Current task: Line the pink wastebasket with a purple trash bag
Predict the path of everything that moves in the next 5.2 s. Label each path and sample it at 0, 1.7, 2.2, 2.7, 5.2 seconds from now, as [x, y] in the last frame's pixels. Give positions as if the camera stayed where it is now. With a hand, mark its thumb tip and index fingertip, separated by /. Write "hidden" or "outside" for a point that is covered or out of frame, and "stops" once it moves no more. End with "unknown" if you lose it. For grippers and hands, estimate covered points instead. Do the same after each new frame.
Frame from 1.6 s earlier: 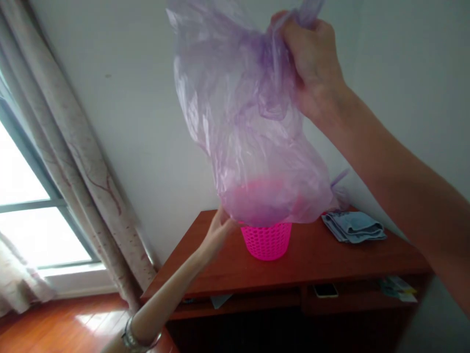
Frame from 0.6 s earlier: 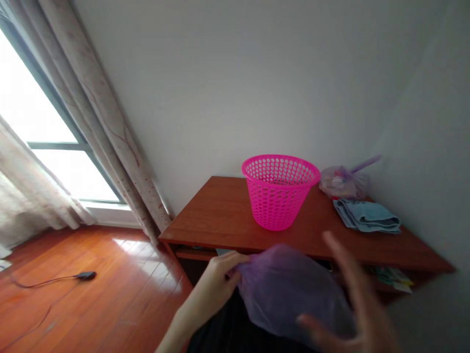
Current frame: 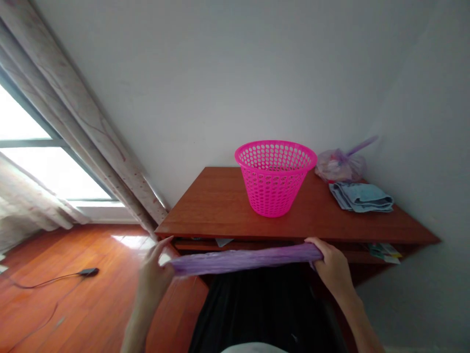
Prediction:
empty purple trash bag: [246, 260] [262, 271] [412, 204] hidden [417, 204]
purple trash bag with rubbish: [339, 166] [339, 166] [339, 166] [339, 166] [331, 160]
left hand: [176, 258]/[178, 237] [222, 263]/[223, 249] [196, 264]/[195, 249] [194, 264]/[190, 252] [196, 272]/[193, 267]
right hand: [317, 258]/[304, 241] [279, 282]/[270, 271] [423, 216]/[425, 207] unknown

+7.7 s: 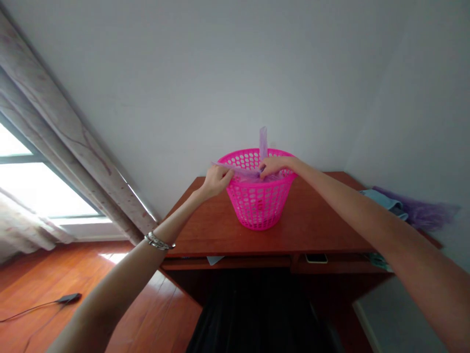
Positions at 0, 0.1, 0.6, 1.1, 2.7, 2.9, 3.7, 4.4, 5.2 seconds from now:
purple trash bag with rubbish: [257, 186] [257, 187] [255, 181] [257, 180] [256, 177] stops
left hand: [234, 171]/[225, 182] [231, 171]/[222, 181] [247, 166]/[251, 170] [253, 165]/[246, 168] [251, 160]/[251, 164] [246, 160]/[246, 164] [247, 155]/[244, 158] [253, 157]/[253, 159] [238, 144]/[238, 147]
right hand: [261, 179]/[264, 177] [261, 177]/[263, 176] [262, 167]/[257, 158] [262, 161]/[257, 153] [261, 155]/[260, 156] [264, 154]/[265, 158] [260, 154]/[262, 157] [257, 155]/[256, 153] [251, 154]/[259, 157]

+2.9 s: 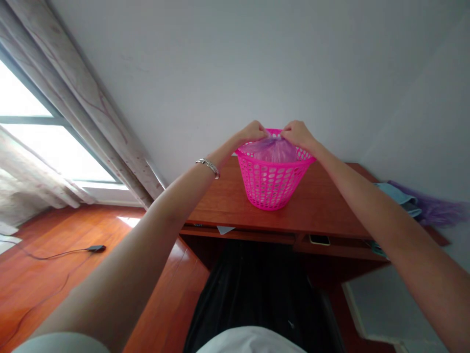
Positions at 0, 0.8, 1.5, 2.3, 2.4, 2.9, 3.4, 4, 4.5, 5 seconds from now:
purple trash bag with rubbish: [272, 157] [272, 155] [273, 155] [273, 153] [272, 151] [275, 142] [283, 134] [285, 124] [289, 172] [278, 169]
left hand: [265, 138]/[264, 142] [265, 133]/[261, 137] [273, 136]/[272, 137] [256, 121]/[256, 125] [254, 120]/[254, 123] [249, 119]/[252, 121] [266, 121]/[269, 107] [247, 104]/[255, 105] [254, 188]/[255, 201] [233, 170]/[236, 173]
right hand: [283, 133]/[283, 138] [280, 133]/[281, 136] [277, 134]/[275, 132] [272, 131]/[278, 136] [277, 121]/[283, 133] [313, 99]/[296, 108] [318, 96]/[312, 104] [364, 87]/[376, 65] [320, 188]/[331, 194] [338, 185]/[330, 176]

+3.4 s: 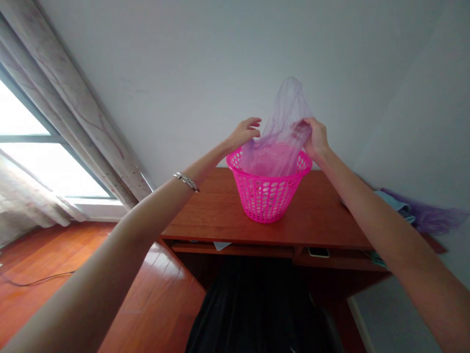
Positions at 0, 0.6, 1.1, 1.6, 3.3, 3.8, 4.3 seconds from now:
purple trash bag with rubbish: [275, 149] [275, 140] [279, 188] [271, 183] [269, 174] [270, 178] [270, 181]
left hand: [258, 137]/[261, 124] [239, 124]/[246, 124] [246, 205]/[248, 218] [227, 186]/[231, 188] [236, 150]/[239, 146] unknown
right hand: [304, 114]/[300, 122] [342, 110]/[350, 91] [308, 204]/[319, 210] [330, 197]/[322, 188] [298, 155]/[297, 156] unknown

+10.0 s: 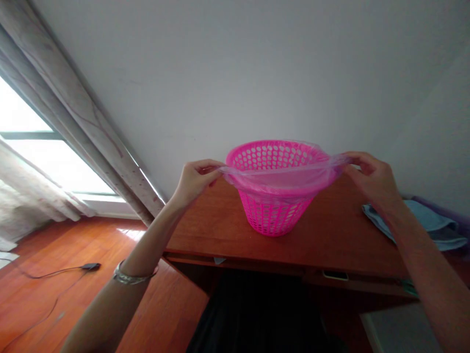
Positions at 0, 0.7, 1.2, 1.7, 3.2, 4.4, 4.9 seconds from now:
purple trash bag with rubbish: [281, 177] [280, 171] [279, 169] [281, 160] [300, 140] [285, 165] [309, 68]
left hand: [223, 174]/[223, 166] [225, 155]/[222, 153] [230, 152]/[245, 144] [233, 128]/[223, 135] [243, 121]/[254, 117] [259, 85]/[257, 109] unknown

